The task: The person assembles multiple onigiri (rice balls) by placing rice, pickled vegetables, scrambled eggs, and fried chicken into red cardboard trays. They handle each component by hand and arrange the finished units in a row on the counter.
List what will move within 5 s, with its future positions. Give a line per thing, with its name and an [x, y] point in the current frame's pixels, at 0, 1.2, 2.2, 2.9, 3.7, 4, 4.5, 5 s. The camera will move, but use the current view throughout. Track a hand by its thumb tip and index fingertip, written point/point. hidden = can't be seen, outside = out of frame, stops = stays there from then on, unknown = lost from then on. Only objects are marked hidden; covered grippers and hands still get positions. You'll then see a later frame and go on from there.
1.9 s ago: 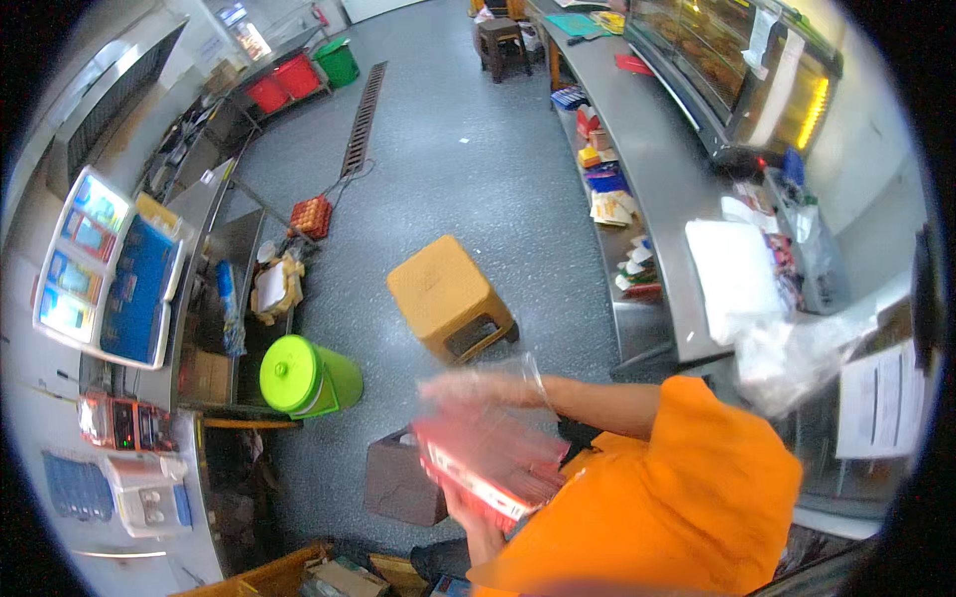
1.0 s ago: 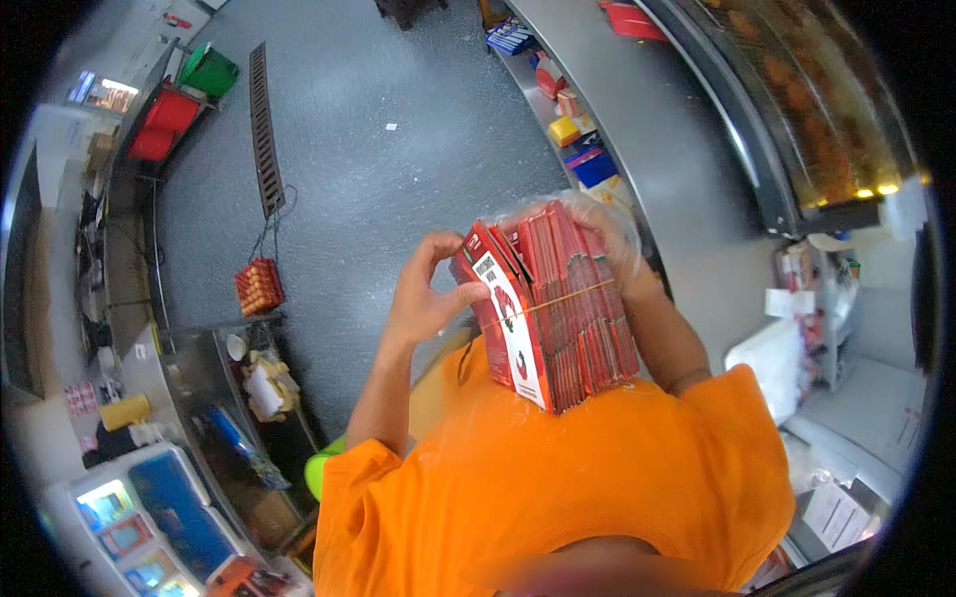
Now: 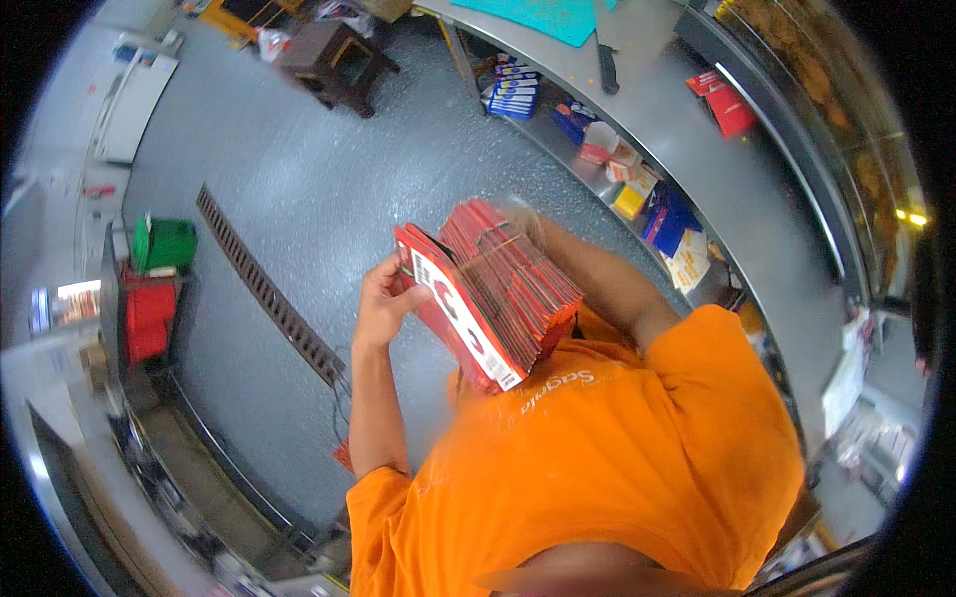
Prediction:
bundle of flat red boxes: [500, 291] [558, 125] hidden hidden hidden hidden hidden hidden
red cardboard food box: hidden [407, 189] [651, 136] [745, 152] stops
red cardboard food box: hidden hidden [619, 163] [689, 148] stops
sliding glass warmer door: hidden hidden [801, 42] [887, 214] [894, 227] stops
fried chicken piece: hidden hidden [815, 78] [815, 78] [807, 70] [839, 65] [812, 72] [812, 86]
left hand: [428, 294]/[422, 259] [392, 197]/[404, 191] [641, 111]/[636, 101] [490, 75]/[492, 86] [497, 94]/[490, 98] [488, 95]/[479, 97] [492, 93]/[486, 94] [484, 89]/[488, 91]
right hand: [468, 224]/[427, 243] [592, 111]/[588, 117] outside [831, 111]/[830, 118] [793, 49]/[819, 73] unknown

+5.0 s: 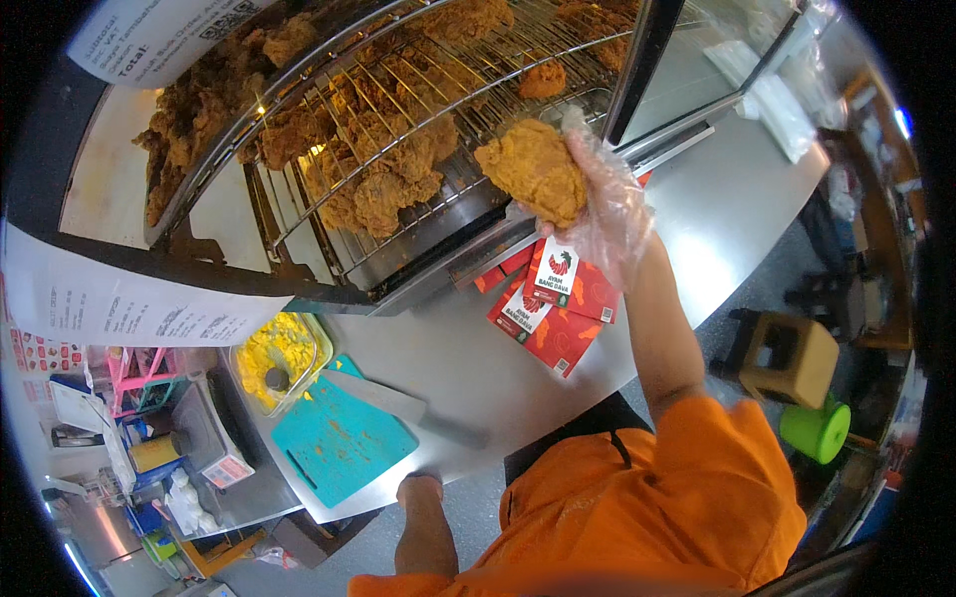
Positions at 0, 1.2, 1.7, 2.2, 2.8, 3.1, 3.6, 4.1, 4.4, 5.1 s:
fried chicken piece: [533, 170] [494, 97] hidden hidden hidden hidden hidden hidden hidden hidden
fried chicken piece: hidden [425, 138] [425, 138] [467, 114] [478, 102] stops
fried chicken piece: [388, 196] [388, 196] [388, 196] [388, 196] [388, 196] [372, 201] [454, 143] [461, 124] [445, 120] [445, 120]
left hand: [434, 501]/[432, 487] [401, 490]/[407, 480] [415, 491]/[429, 485] [501, 507]/[499, 505] [496, 492]/[494, 492] [496, 496]/[493, 496] [511, 471]/[510, 473] [500, 482]/[499, 483] [503, 497]/[502, 497] [515, 496]/[515, 496]
right hand: [580, 122]/[534, 135] [479, 103]/[474, 83] [421, 151]/[436, 110] [456, 142]/[481, 100] [425, 191]/[443, 115] [377, 230]/[379, 158] [450, 168]/[467, 113] [438, 131]/[454, 80] [365, 210]/[374, 151] [337, 229]/[341, 164]

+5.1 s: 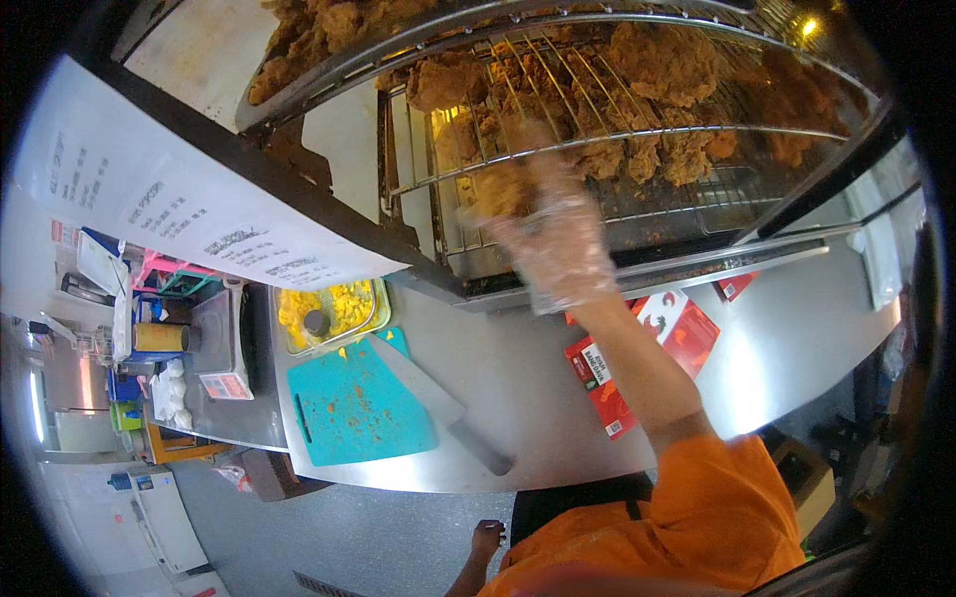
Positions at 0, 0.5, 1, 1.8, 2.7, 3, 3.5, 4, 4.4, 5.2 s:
red cardboard food box: [680, 331] [680, 331] [680, 331] [680, 331] [680, 331] [680, 331] [680, 331] [680, 331] [731, 410] outside
fried chicken piece: [500, 191] [446, 215] stops
fried chicken piece: [447, 82] [447, 82] [460, 78] [524, 80] hidden hidden hidden hidden hidden hidden
left hand: [501, 524]/[500, 524] [500, 523]/[497, 523] [516, 500]/[516, 499] [517, 501]/[515, 501] [524, 507]/[522, 506] [520, 502]/[520, 502] [494, 503]/[494, 501] [596, 406]/[580, 385] [642, 356]/[623, 317] [518, 528]/[528, 500]
right hand: [478, 217]/[507, 148] [507, 239]/[491, 176] [435, 93]/[448, 80] [522, 84]/[532, 66] [436, 99]/[463, 69] [541, 86]/[538, 41] [533, 71]/[577, 55] [721, 326]/[725, 302] [714, 346]/[725, 322] [647, 433]/[620, 418]

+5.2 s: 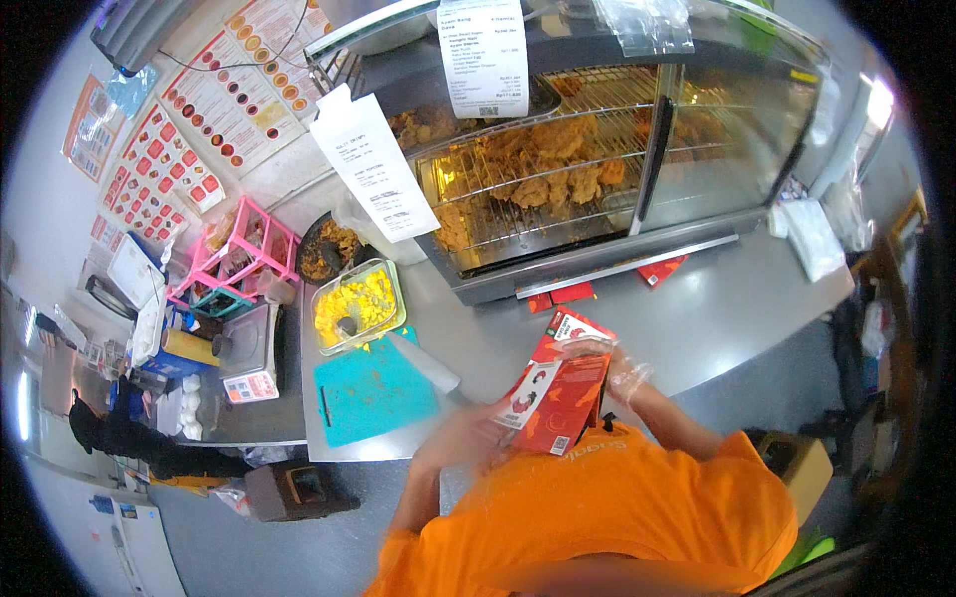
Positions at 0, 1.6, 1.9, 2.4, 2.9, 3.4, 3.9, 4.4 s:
red cardboard food box: [554, 403] [703, 374] [738, 335] [743, 320] [716, 294] [735, 293] stops
red cardboard food box: [662, 270] [662, 270] [662, 270] [649, 305] [647, 298] [682, 309] [627, 460] [579, 511]
left hand: [504, 442]/[509, 418] [635, 309]/[641, 312] [652, 293]/[652, 277] [662, 338]/[672, 315] [662, 316]/[659, 304] [685, 312]/[679, 300] [584, 445]/[578, 432] [578, 531]/[568, 517]
right hand: [583, 348]/[565, 346] [709, 367]/[706, 351] [744, 327]/[753, 322] [756, 322]/[761, 317] [735, 307]/[739, 295] [707, 297]/[705, 290] [643, 432]/[625, 443] [610, 484]/[597, 485]

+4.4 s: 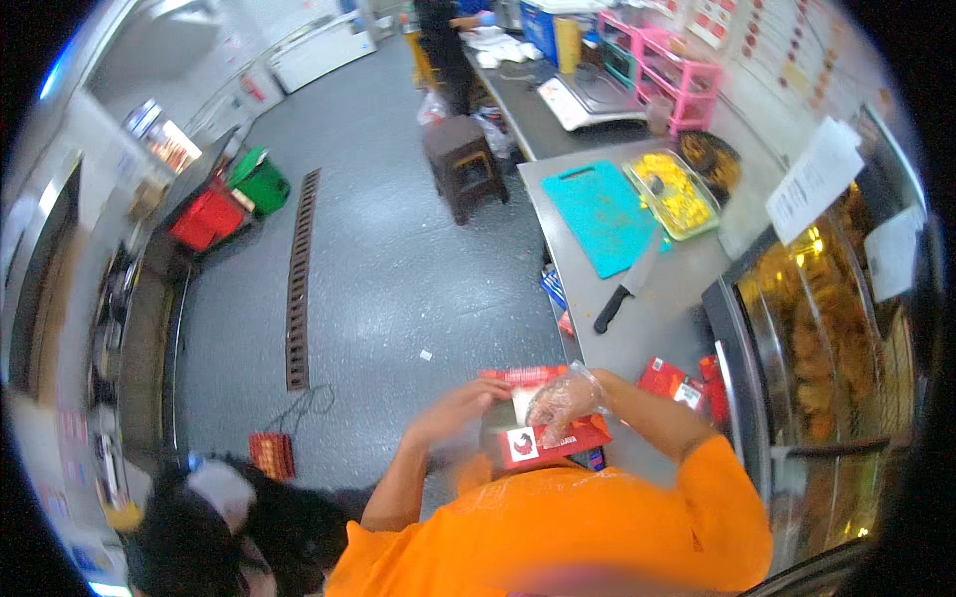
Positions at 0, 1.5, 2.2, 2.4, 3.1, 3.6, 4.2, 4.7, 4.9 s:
red cardboard food box: [541, 416] hidden hidden hidden [661, 321] stops
white wrapped rice ball: hidden hidden [571, 46] [571, 42] [553, 37] hidden hidden [536, 47] [558, 131]
white wrapped rice ball: hidden hidden [555, 46] [555, 46] hidden hidden hidden [540, 67] [547, 158]
white wrapped rice ball: hidden hidden [585, 26] [585, 26] [575, 53] [567, 31] [557, 3] [523, 102] [434, 186]
white wrapped rice ball: hidden hidden [579, 50] [579, 50] hidden hidden [551, 14] [542, 113] [463, 207]
left hand: [498, 421]/[511, 412] [525, 19]/[528, 15] [578, 48]/[576, 53] [568, 45]/[575, 52] [561, 33]/[574, 42] [551, 34]/[561, 39] [535, 8]/[546, 16] [558, 62]/[579, 85] [565, 124]/[579, 162]
right hand: [552, 450]/[545, 439] [623, 180]/[641, 193] [578, 6]/[583, 5] [581, 27]/[583, 29] [598, 45]/[600, 46] [577, 26]/[578, 27] outside [521, 107]/[553, 111] [428, 188]/[468, 213]

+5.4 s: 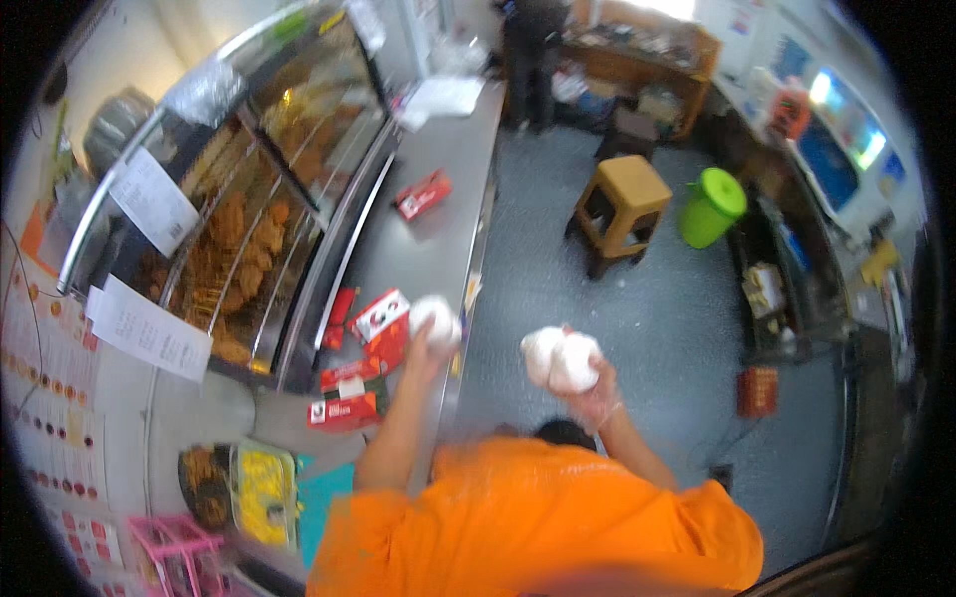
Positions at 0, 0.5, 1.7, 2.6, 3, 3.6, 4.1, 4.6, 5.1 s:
red cardboard food box: [423, 196] [423, 196] [397, 182] [416, 178] stops
red cardboard food box: [382, 325] [382, 325] [382, 325] [387, 328] [399, 351] [367, 348] [371, 361] [409, 339] [376, 299]
white wrapped rice ball: [436, 328] [382, 276] stops
white wrapped rice ball: [430, 312] [414, 261] stops
white wrapped rice ball: [574, 363] [468, 227] [427, 154] [415, 180] stops
white wrapped rice ball: [544, 355] [458, 241] [447, 223] stops
left hand: [428, 318]/[435, 314] [385, 276]/[359, 284] [416, 202]/[405, 206] [429, 304]/[397, 319] [437, 336]/[403, 350] [378, 370]/[384, 365] [374, 384]/[359, 373] [366, 371]/[392, 346] [379, 321]/[373, 327]
right hand: [592, 358]/[564, 332] [467, 226]/[458, 228] [423, 151]/[411, 166] [438, 202]/[433, 209] [434, 240]/[424, 246] [373, 329]/[355, 321] [391, 357]/[350, 324] [405, 336]/[381, 307] [410, 271]/[390, 260]

